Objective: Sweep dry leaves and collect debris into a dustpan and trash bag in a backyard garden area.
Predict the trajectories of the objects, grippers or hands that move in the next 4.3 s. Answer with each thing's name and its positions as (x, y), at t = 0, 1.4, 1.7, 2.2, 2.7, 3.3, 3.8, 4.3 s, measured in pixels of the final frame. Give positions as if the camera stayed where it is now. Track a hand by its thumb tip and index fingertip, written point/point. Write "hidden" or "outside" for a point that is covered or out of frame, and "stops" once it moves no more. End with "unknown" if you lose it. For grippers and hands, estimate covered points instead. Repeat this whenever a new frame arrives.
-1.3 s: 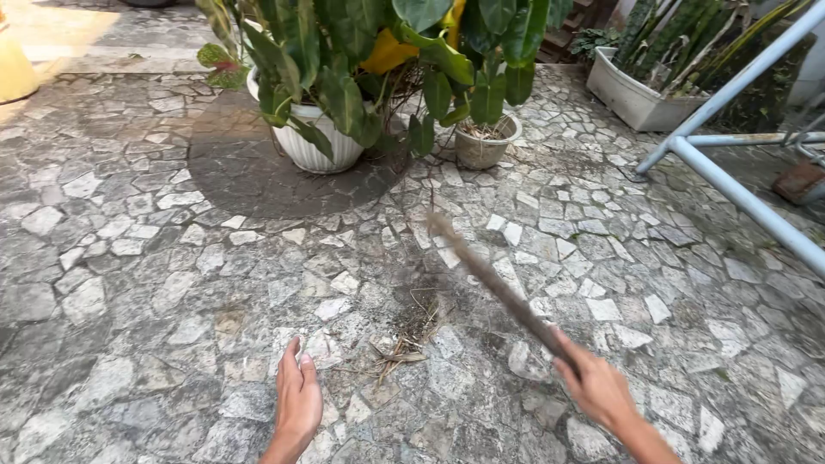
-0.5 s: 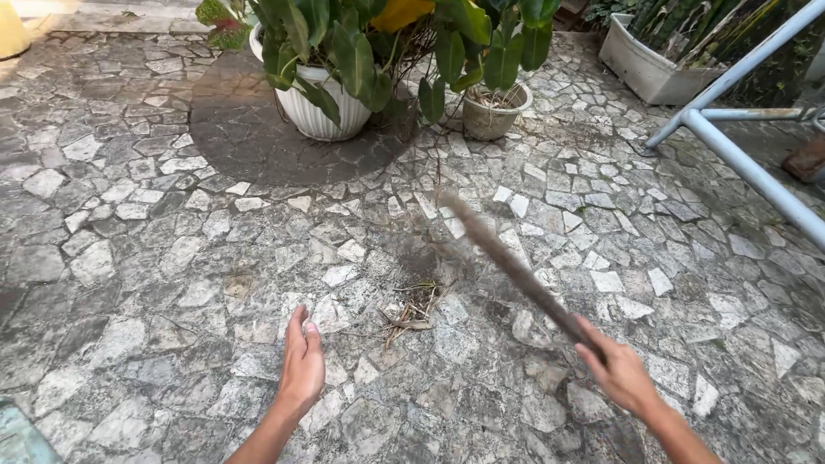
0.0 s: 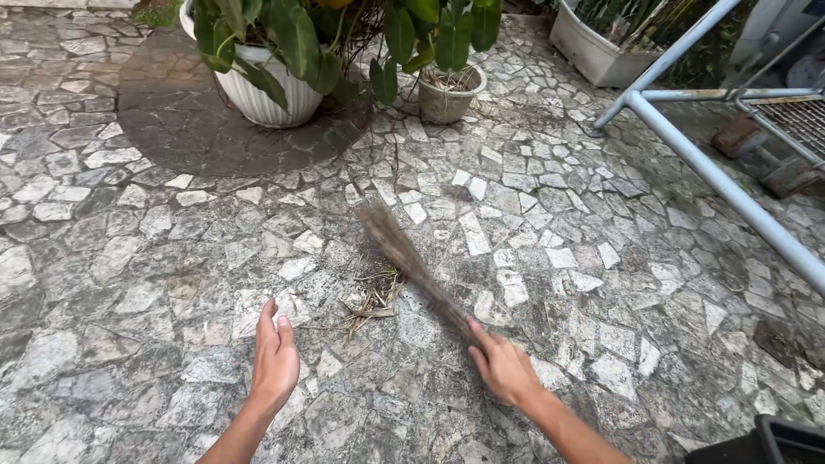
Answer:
stick hand broom: (423, 281) (376, 280) (449, 254) (424, 245) (40, 331) (302, 333) (202, 303) (148, 291)
left hand: (280, 316)/(268, 301) (240, 335)/(229, 321) (208, 342)/(195, 327) (150, 366)/(141, 346) (19, 391)/(15, 369) (15, 381)/(27, 350) (35, 376)/(43, 348) (29, 368)/(34, 342)
right hand: (472, 347)/(468, 315) (450, 325)/(437, 293) (507, 301)/(494, 270) (478, 300)/(478, 273) (112, 410)/(139, 385) (265, 378)/(276, 395) (176, 354)/(195, 366) (155, 349)/(167, 355)

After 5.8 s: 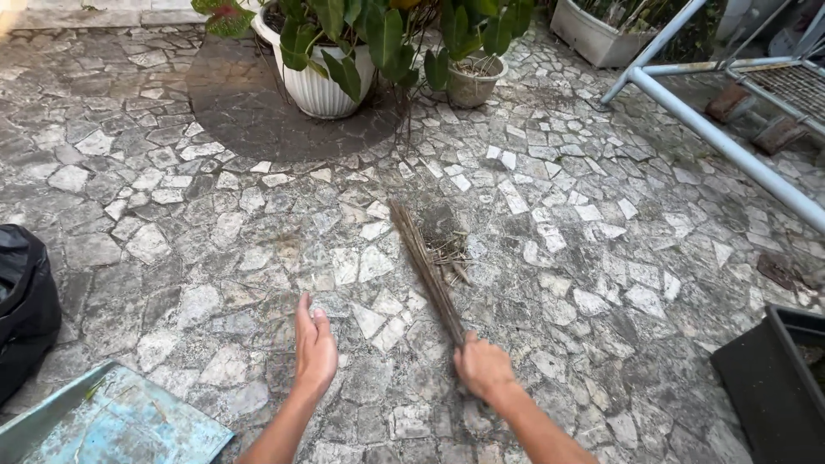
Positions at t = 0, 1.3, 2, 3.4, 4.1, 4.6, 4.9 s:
stick hand broom: (433, 286) (416, 305) (470, 291) (366, 346) (622, 353) (536, 315) (618, 334)
left hand: (317, 308)/(304, 291) (309, 348)/(293, 328) (354, 333)/(339, 314) (201, 443)/(193, 419) (384, 325)/(373, 309) (441, 323)/(430, 307) (431, 315)/(420, 299)
right hand: (459, 348)/(474, 345) (464, 365)/(472, 366) (522, 356)/(535, 345) (430, 402)/(435, 379) (597, 392)/(613, 407) (522, 375)/(528, 383) (595, 374)/(607, 385)

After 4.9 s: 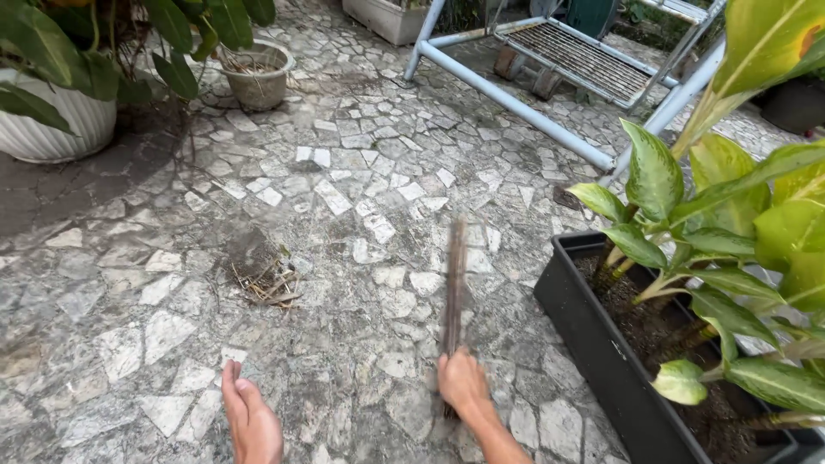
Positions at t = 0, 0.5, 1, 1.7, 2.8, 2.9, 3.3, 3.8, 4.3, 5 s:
stick hand broom: (455, 307) (397, 249) (298, 265) outside (312, 246) (305, 260) (311, 276) (317, 295) (318, 250) (301, 276)
long-handled blue dustpan: outside outside outside outside (133, 387) (134, 387) (130, 392) (137, 384) (124, 390) (116, 404)
pile of dry twigs and leaves: (267, 280) (267, 280) (267, 280) (267, 280) (267, 280) (267, 280) (266, 302) (262, 316) (242, 339) (242, 339)
left hand: (237, 377)/(227, 359) (193, 377)/(185, 362) outside unknown
right hand: (444, 354)/(459, 358) (413, 293)/(429, 290) (335, 319)/(353, 304) outside (373, 279)/(367, 256) (373, 287)/(364, 265) (387, 299)/(375, 275) (401, 316)/(388, 293) (382, 285)/(376, 260) (381, 287)/(368, 267)

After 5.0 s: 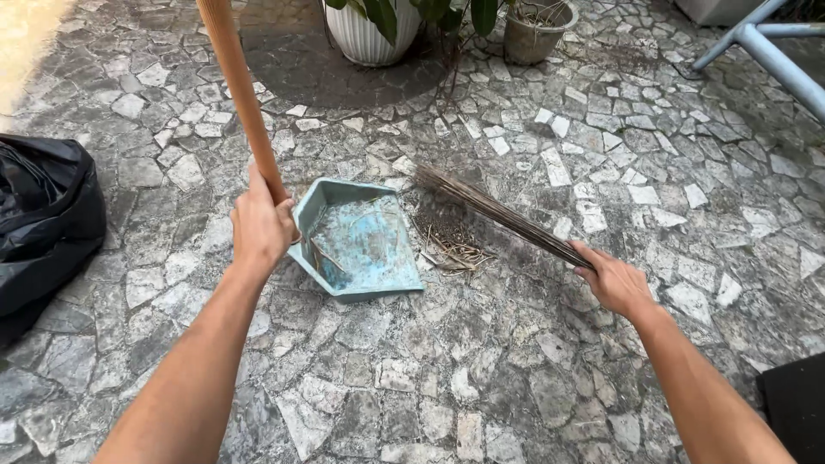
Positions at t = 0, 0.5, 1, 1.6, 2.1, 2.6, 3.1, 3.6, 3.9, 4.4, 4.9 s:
stick hand broom: (505, 218) (478, 235) (539, 226) (538, 224) (547, 151) (531, 130) (395, 128) (529, 124) (534, 97) (452, 101) (520, 158)
long-handled blue dustpan: (355, 241) (339, 233) (342, 233) (340, 223) (338, 144) (336, 179) (324, 157) (358, 173) (311, 152) (261, 197) (290, 143)
left hand: (284, 196)/(266, 171) (277, 186)/(261, 158) (285, 187)/(269, 157) (268, 182)/(254, 159) (187, 16)/(218, 63) (277, 164)/(284, 171) (295, 150)/(306, 161) (293, 153)/(300, 163) (164, 113)/(165, 118) (100, 185)/(118, 202) (175, 122)/(212, 143)
right hand: (576, 264)/(571, 239) (553, 286)/(548, 261) (593, 292)/(593, 267) (563, 273)/(561, 260) (574, 189)/(566, 181) (538, 151)/(531, 165) (409, 159)/(401, 178) (522, 147)/(520, 170) (540, 118)/(545, 136) (469, 150)/(488, 138) (511, 200)/(525, 207)

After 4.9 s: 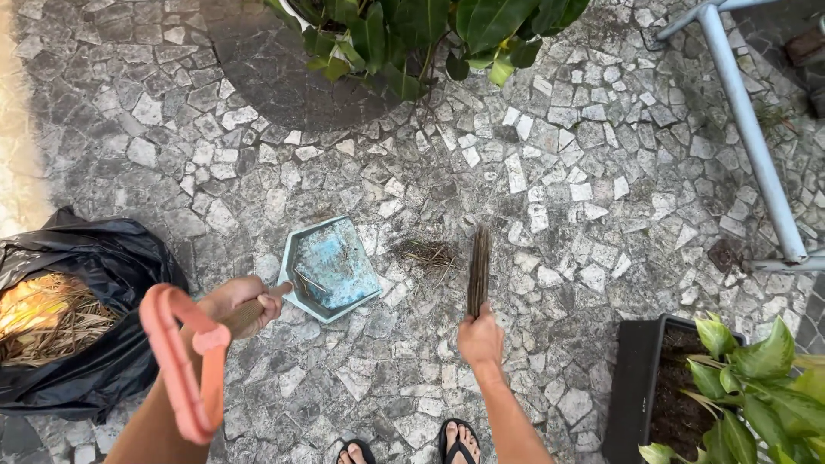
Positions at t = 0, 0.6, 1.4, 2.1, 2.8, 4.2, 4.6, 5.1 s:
stick hand broom: (478, 277) (390, 309) (412, 335) (397, 350) (402, 358) (405, 331) (388, 304) (392, 295)
long-handled blue dustpan: (329, 268) (326, 273) (317, 303) (305, 334) (307, 351) (301, 346) (302, 346) (291, 357)
pile of dry twigs and leaves: (427, 255) (332, 271) (320, 301) (306, 331) (310, 351) (305, 346) (305, 346) (297, 354)
left hand: (270, 298)/(289, 296) (265, 304)/(271, 306) (246, 353)/(257, 348) (231, 399)/(253, 400) (238, 414)/(265, 401) (237, 425)/(256, 411) (233, 422)/(246, 419) (236, 445)/(243, 439)
right hand: (471, 319)/(480, 308) (404, 362)/(414, 337) (419, 392)/(430, 369) (413, 402)/(422, 375) (438, 413)/(445, 381) (449, 372)/(446, 343) (402, 348)/(403, 327) (418, 336)/(420, 314)

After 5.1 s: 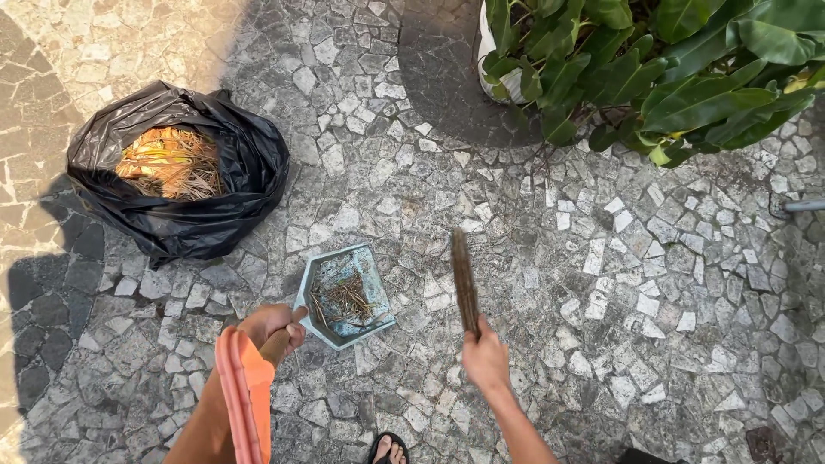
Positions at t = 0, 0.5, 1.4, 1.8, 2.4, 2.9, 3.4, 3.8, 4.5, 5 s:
stick hand broom: (465, 289) (376, 344) (511, 292) (394, 345) (418, 352) (363, 377) (343, 352) (404, 305) (435, 304) (382, 318)
long-handled blue dustpan: (343, 296) (345, 296) (349, 294) (345, 296) (261, 331) (248, 346) stops
pile of dry twigs and leaves: (343, 299) (340, 298) (346, 299) (344, 299) (264, 331) (254, 342) stops
left hand: (289, 334)/(297, 332) (282, 323)/(294, 328) (286, 323)/(298, 330) (285, 324)/(296, 327) (133, 417)/(156, 420) (111, 413)/(134, 418) (294, 377)/(304, 371) (325, 325)/(336, 322) (341, 297)/(354, 297) (335, 299)/(350, 301)
right hand: (472, 334)/(479, 319) (395, 400)/(403, 379) (503, 336)/(516, 321) (408, 401)/(418, 379) (435, 422)/(445, 411) (381, 449)/(391, 438) (381, 412)/(383, 382) (438, 378)/(432, 350) (456, 373)/(458, 346) (408, 374)/(411, 352)

